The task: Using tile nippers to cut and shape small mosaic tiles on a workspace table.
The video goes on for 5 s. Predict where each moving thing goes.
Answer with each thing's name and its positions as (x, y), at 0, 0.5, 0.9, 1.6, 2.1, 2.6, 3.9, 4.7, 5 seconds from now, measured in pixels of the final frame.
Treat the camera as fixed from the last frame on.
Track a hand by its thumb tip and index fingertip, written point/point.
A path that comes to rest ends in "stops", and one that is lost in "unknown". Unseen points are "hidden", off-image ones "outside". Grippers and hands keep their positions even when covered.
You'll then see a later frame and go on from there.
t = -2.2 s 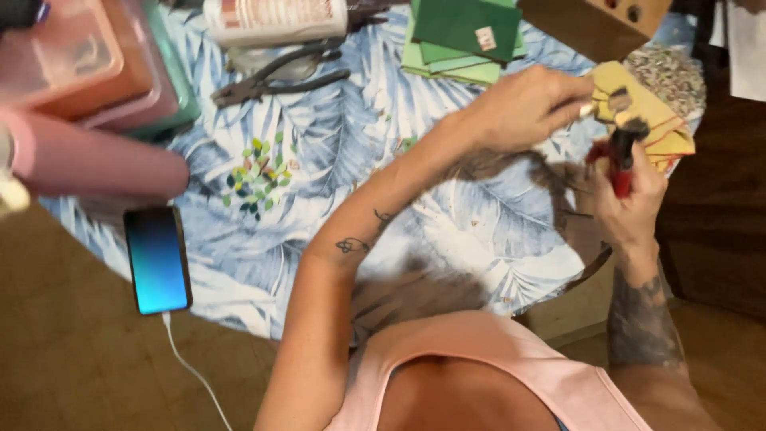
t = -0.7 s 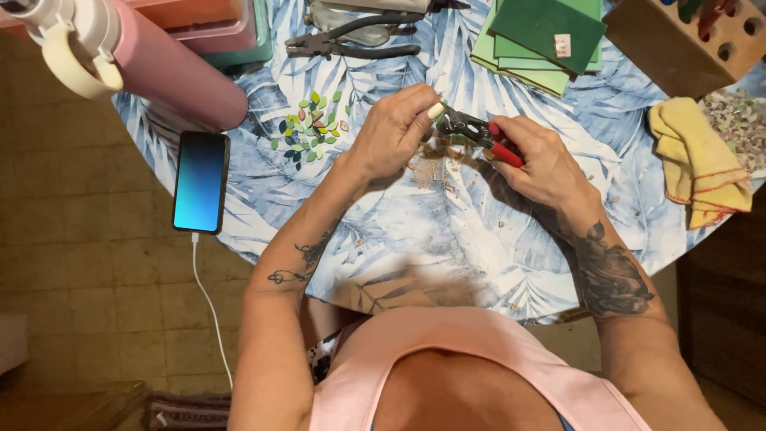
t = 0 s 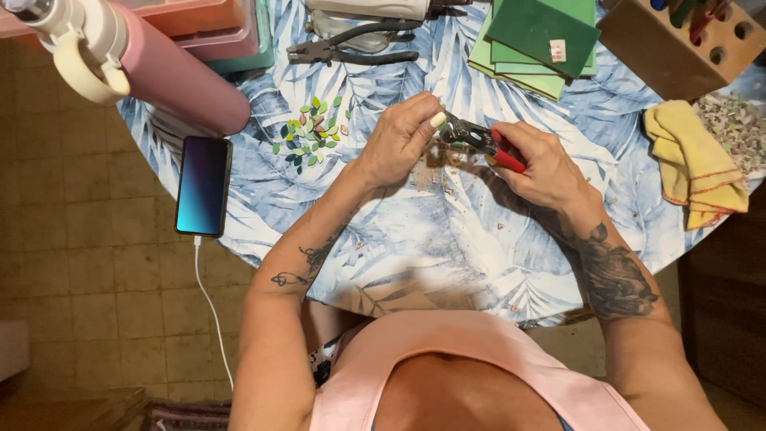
red-handled tile nippers: (483, 141) (481, 138) (483, 145) (495, 127) (506, 130) (499, 137) (485, 131) (478, 137) (479, 141)
small green tile chip: (443, 113) (439, 113) (445, 125) (447, 108) (471, 139) hidden (439, 110) (443, 115) (447, 118)
left hand: (435, 109)/(436, 131) (435, 116)/(434, 130) (443, 125)/(433, 136) (448, 116)/(452, 137) (472, 144)/(476, 162) (479, 151)/(475, 173) (428, 114)/(429, 134) (435, 117)/(433, 137) (434, 117)/(434, 140)
right hand: (495, 164)/(491, 132) (494, 165)/(490, 129) (495, 169)/(494, 132) (497, 156)/(499, 129) (479, 151)/(496, 122) (478, 160)/(488, 132) (494, 159)/(496, 127) (485, 166)/(491, 129) (488, 167)/(489, 137)

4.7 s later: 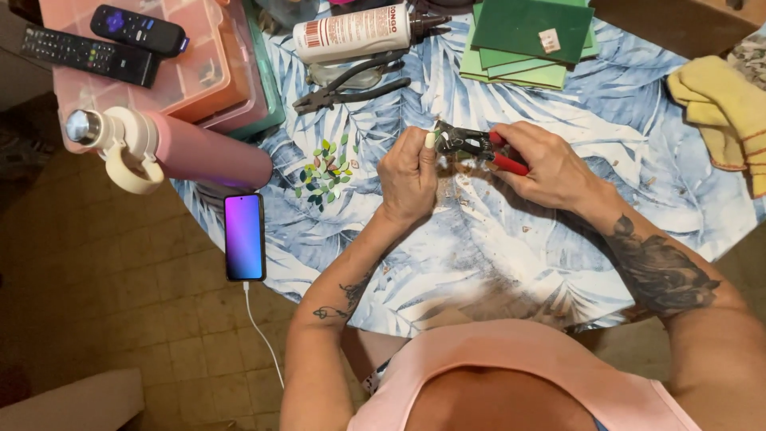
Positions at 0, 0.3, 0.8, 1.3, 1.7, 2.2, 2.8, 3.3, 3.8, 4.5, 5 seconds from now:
red-handled tile nippers: (481, 145) (484, 148) (487, 148) (485, 147) (486, 148) (486, 148) (489, 143) (535, 131) (603, 177) (764, 290) outside
left hand: (427, 138)/(431, 156) (425, 139)/(432, 159) (437, 142)/(435, 151) (429, 138)/(431, 157) (429, 141)/(434, 160) (433, 142)/(435, 159) (431, 143)/(431, 155) (322, 191)/(326, 189) (314, 222)/(299, 217) (463, 292)/(457, 269) (549, 350)/(584, 308)
right hand: (495, 172)/(492, 134) (499, 171)/(493, 141) (505, 171)/(497, 139) (500, 170)/(493, 136) (507, 171)/(498, 143) (503, 170)/(494, 139) (506, 166)/(497, 135) (542, 161)/(534, 120) (590, 201)/(579, 178) (729, 295)/(723, 256) (740, 283)/(736, 245)

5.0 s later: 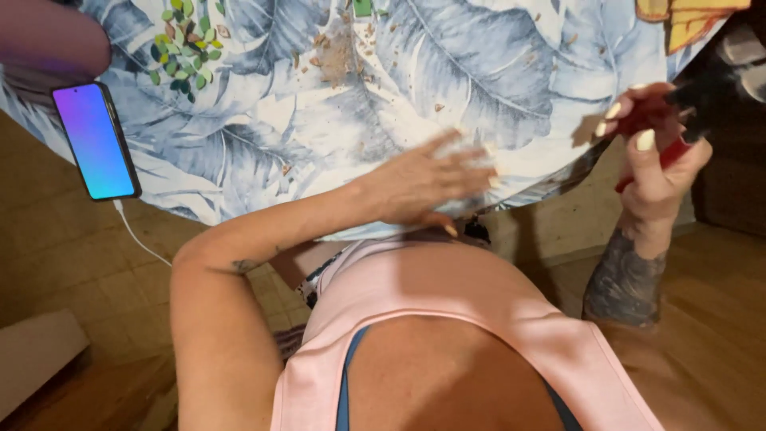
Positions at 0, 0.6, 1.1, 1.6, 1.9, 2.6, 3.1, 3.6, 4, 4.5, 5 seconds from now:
red-handled tile nippers: (685, 114) outside outside outside outside outside outside outside outside outside outside
green mosaic tile piece: (363, 6) (363, 6) outside outside outside outside outside outside outside outside outside
right hand: (639, 132)/(643, 92) (636, 24)/outside (482, 1)/outside outside outside (410, 12)/outside (419, 20)/outside (420, 13)/outside outside outside outside

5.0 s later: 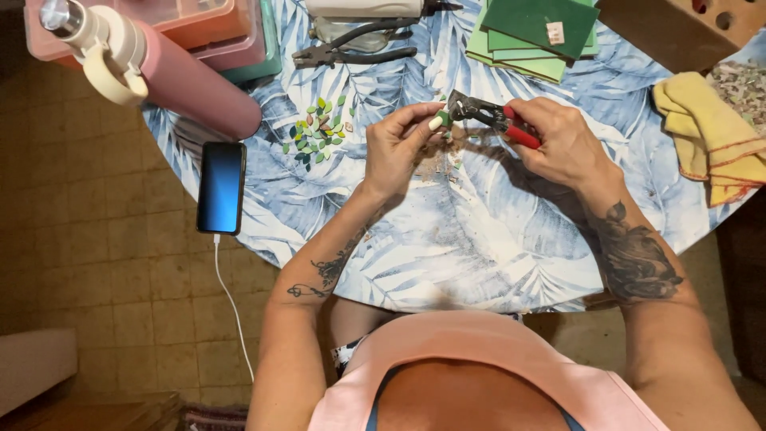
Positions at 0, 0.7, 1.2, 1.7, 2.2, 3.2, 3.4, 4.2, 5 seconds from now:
red-handled tile nippers: (494, 117) (495, 125) (485, 132) (505, 106) (517, 103) (491, 120) (482, 128) (482, 133) (477, 135)
green mosaic tile piece: (444, 119) (444, 121) (437, 128) (436, 130) (432, 126) (424, 115) (428, 115) (427, 123) (425, 126)
left hand: (434, 120)/(439, 104) (418, 108)/(441, 105) (413, 109)/(450, 115) (442, 138)/(458, 126) (461, 157)/(472, 147) (417, 116)/(421, 109) (416, 116)/(419, 110) (415, 118)/(418, 123) (415, 124)/(421, 136)
right hand: (511, 139)/(507, 109) (509, 147)/(505, 122) (512, 151)/(511, 135) (524, 131)/(523, 114) (529, 124)/(527, 109) (505, 140)/(505, 123) (500, 148)/(497, 125) (505, 155)/(497, 127) (496, 155)/(492, 128)

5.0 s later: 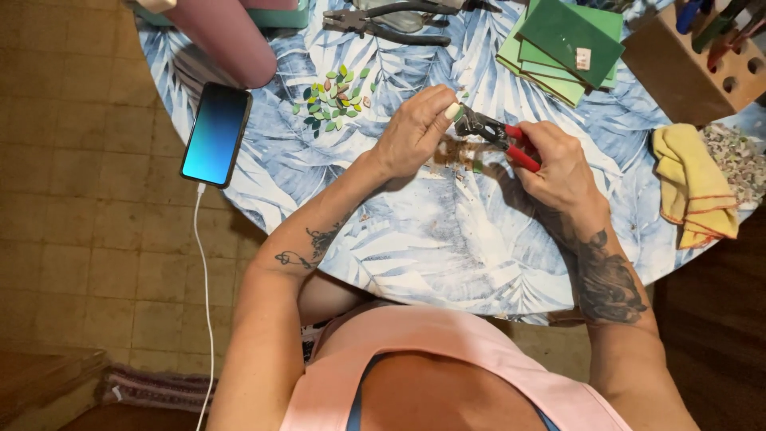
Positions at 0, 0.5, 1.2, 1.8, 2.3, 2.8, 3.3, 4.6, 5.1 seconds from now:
red-handled tile nippers: (498, 135) (499, 137) (499, 141) (499, 135) (498, 140) (496, 139) (497, 141) (490, 151) (500, 138)
green mosaic tile piece: (460, 113) (462, 113) (459, 116) (461, 114) (459, 118) (459, 117) (459, 117) (452, 138) (466, 120)
left hand: (451, 107)/(452, 122) (454, 108)/(449, 125) (450, 108)/(448, 129) (453, 108)/(448, 127) (453, 111)/(449, 128) (451, 110)/(446, 127) (453, 110)/(449, 129) (447, 129)/(448, 137) (462, 116)/(457, 129)

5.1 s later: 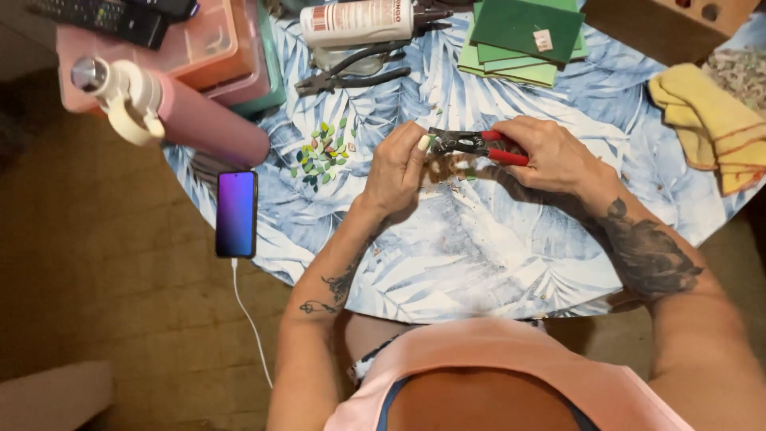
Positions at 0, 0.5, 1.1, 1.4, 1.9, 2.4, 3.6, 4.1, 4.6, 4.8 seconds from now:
left hand: (424, 141)/(427, 151) (424, 142)/(427, 155) (426, 148)/(422, 160) stops

